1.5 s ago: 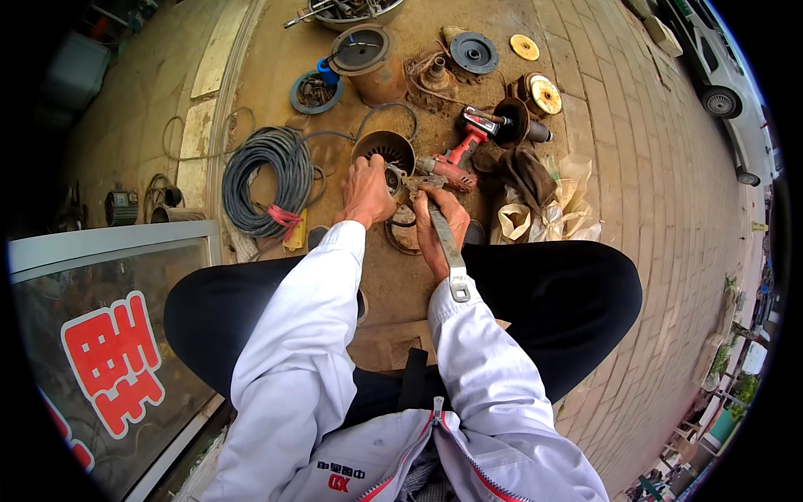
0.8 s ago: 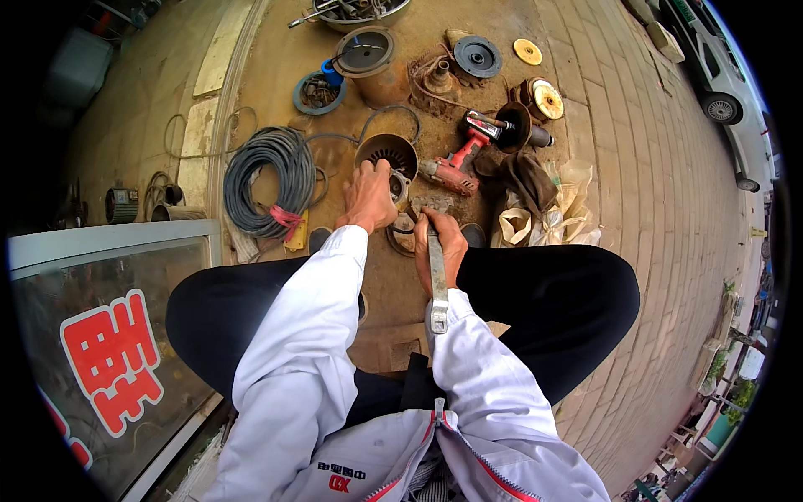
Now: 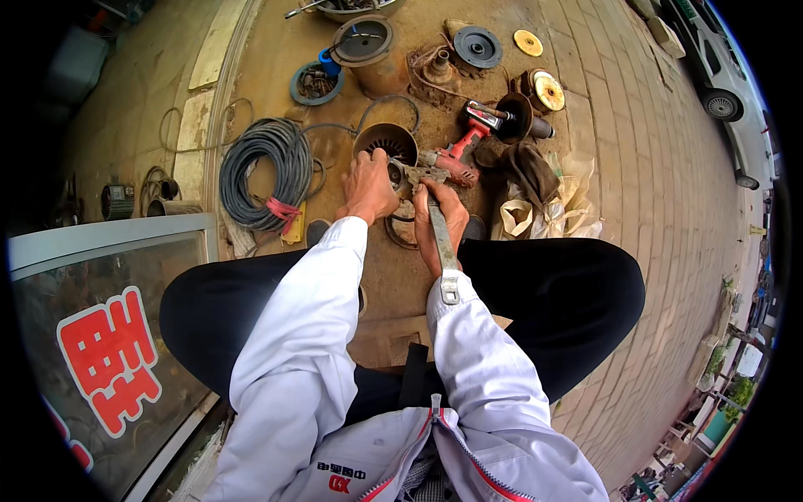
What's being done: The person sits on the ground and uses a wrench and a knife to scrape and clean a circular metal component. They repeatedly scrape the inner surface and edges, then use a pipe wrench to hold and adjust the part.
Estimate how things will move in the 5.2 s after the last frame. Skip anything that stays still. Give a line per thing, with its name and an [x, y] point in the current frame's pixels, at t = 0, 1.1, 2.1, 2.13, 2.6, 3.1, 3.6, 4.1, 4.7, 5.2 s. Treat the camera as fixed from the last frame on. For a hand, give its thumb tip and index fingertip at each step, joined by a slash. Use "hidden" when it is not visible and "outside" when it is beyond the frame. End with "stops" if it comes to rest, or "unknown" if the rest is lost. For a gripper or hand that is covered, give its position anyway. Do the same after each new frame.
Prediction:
flat steel scraper: [439, 230] [420, 259] [413, 247] [414, 251] [428, 251] [424, 258] [427, 257] [426, 251] [418, 252] [418, 242]
right hand: [423, 195]/[426, 187] [415, 216]/[417, 205] [407, 209]/[413, 196] [406, 208]/[413, 196] [416, 206]/[420, 197] [415, 208]/[418, 199] [416, 206]/[418, 197] [413, 242]/[418, 238] [407, 245]/[426, 249] [433, 211]/[432, 216]

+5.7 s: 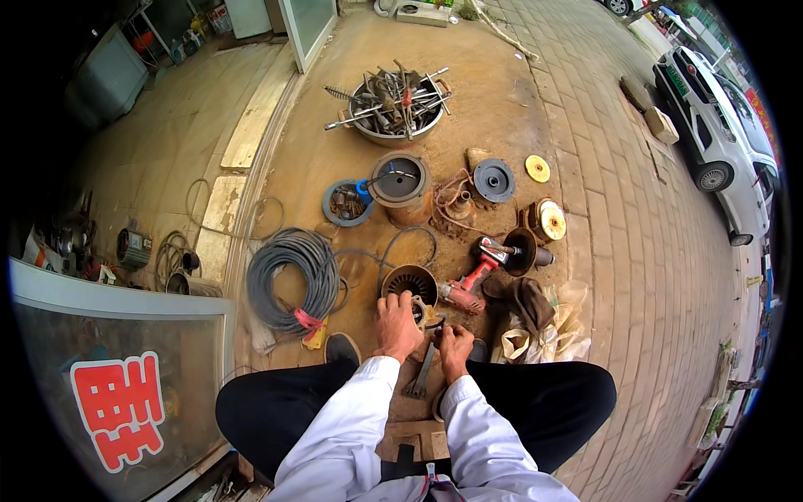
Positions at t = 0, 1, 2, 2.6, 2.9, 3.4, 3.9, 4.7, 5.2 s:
circular metal flange component: [414, 311] [408, 313] [402, 316] [406, 313] [410, 316] [424, 330] [424, 319] [411, 293] [414, 295]
red-handled wire brush: [406, 90] [406, 90] [406, 90] [406, 90] [406, 90] [404, 88] [448, 89] [474, 338] [474, 340]
left hand: [414, 324]/[408, 294] [407, 325]/[402, 295] [416, 337]/[404, 292] [413, 327]/[406, 286] [418, 327]/[409, 292] [426, 334]/[422, 306] [432, 324]/[423, 297] [412, 314]/[413, 283] [409, 319]/[411, 299]
right hand: [448, 324]/[442, 329] [450, 307]/[444, 307] [431, 408]/[436, 391] [434, 400]/[441, 392] [441, 283]/[450, 273] [400, 112]/[405, 101] [486, 86]/[493, 89] [458, 386]/[454, 369] [462, 387]/[456, 363]

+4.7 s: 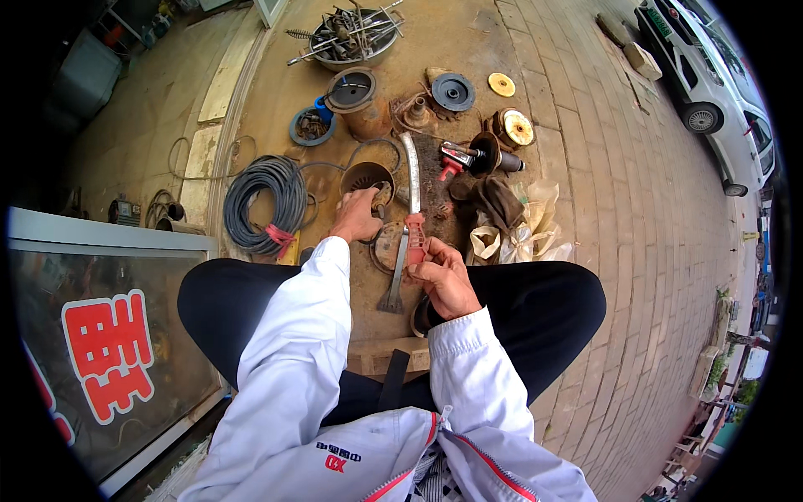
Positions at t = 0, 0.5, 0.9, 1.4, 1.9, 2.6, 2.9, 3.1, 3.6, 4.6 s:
red-handled wire brush: [415, 203] [428, 213] [427, 233] [399, 236] [371, 226] [356, 188] [350, 175] [348, 198] [390, 173] [373, 179]
left hand: [376, 217]/[375, 188] [372, 221]/[372, 200] [377, 219]/[350, 195] [376, 208]/[379, 222] [372, 206]/[367, 225] [375, 207]/[378, 227] [376, 208]/[382, 226] [375, 209]/[380, 228] [372, 206]/[370, 225] [374, 207]/[371, 226]
right hand: [413, 268]/[408, 251] [416, 268]/[408, 242] [411, 257]/[411, 262] [417, 256]/[422, 245] [408, 263]/[414, 236] [400, 239]/[405, 211] [392, 222]/[396, 197] [402, 249]/[405, 222] [419, 201]/[429, 183] [404, 212]/[411, 192]

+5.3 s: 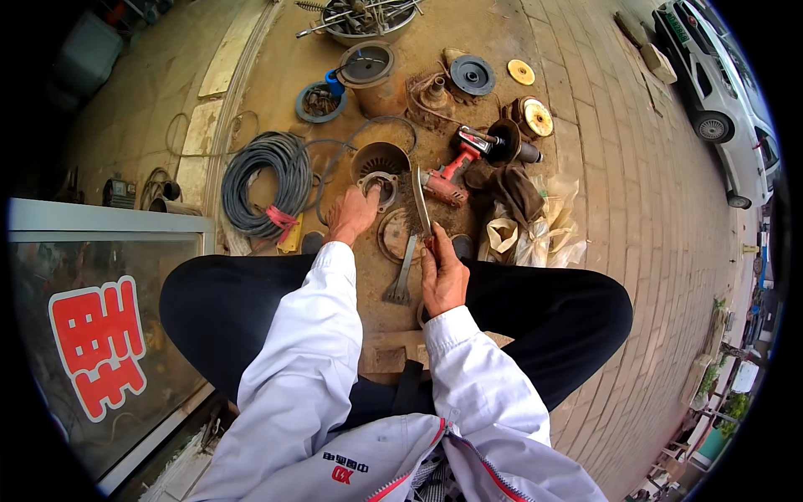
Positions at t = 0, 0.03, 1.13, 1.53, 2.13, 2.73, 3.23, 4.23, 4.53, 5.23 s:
red-handled wire brush: [424, 217] [423, 217] [432, 180] [443, 208] [399, 201] [447, 209] [451, 214] [393, 177] [426, 194] [413, 223]
right hand: [427, 252]/[437, 227] [426, 251]/[435, 227] [433, 206]/[442, 186] [440, 231]/[439, 229] [409, 235]/[407, 205] [448, 243]/[453, 215] [449, 248]/[458, 222] [403, 208]/[403, 182] [428, 228]/[433, 199] [419, 250]/[424, 222]

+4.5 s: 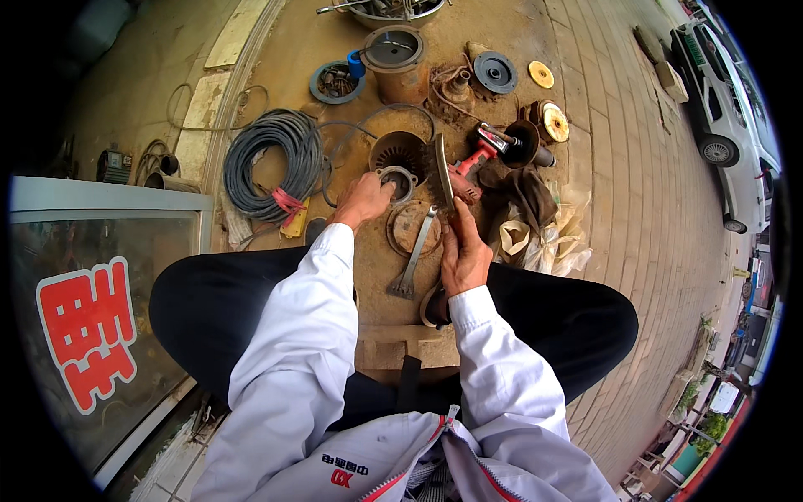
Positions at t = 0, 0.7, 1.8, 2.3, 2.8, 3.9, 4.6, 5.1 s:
red-handled wire brush: [448, 191] [432, 218] [437, 222] [440, 214] [443, 209] [422, 221] [406, 158] [407, 172]
left hand: [391, 188]/[374, 190] [389, 185]/[373, 188] [388, 187]/[398, 191] [403, 180]/[400, 186] [420, 195]/[412, 196] [386, 183]/[388, 194] stops
right hand: [447, 226]/[455, 197] [436, 247]/[444, 219] [435, 248]/[449, 225] [439, 245]/[447, 222] [443, 236]/[449, 213] [424, 260]/[432, 230] [408, 203]/[414, 171] [412, 217]/[417, 185]

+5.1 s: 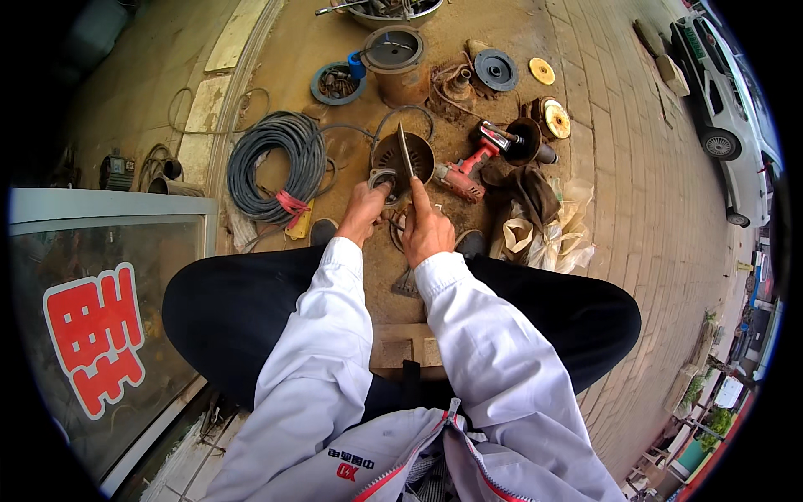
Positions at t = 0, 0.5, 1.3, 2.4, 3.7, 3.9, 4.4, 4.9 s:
circular metal flange component: [384, 186] [384, 185] [388, 185] [386, 180] [391, 198] [393, 198] [389, 202] [386, 203]
red-handled wire brush: [409, 172] [416, 217] [426, 179] [466, 192] [479, 190] [434, 198] [416, 209] [410, 211]
right hand: [415, 217]/[419, 184] [417, 256]/[426, 218] [424, 219]/[433, 186] [457, 214]/[470, 195] [446, 220]/[459, 202] [434, 225]/[437, 210] [419, 227]/[419, 214] [414, 231]/[414, 215]

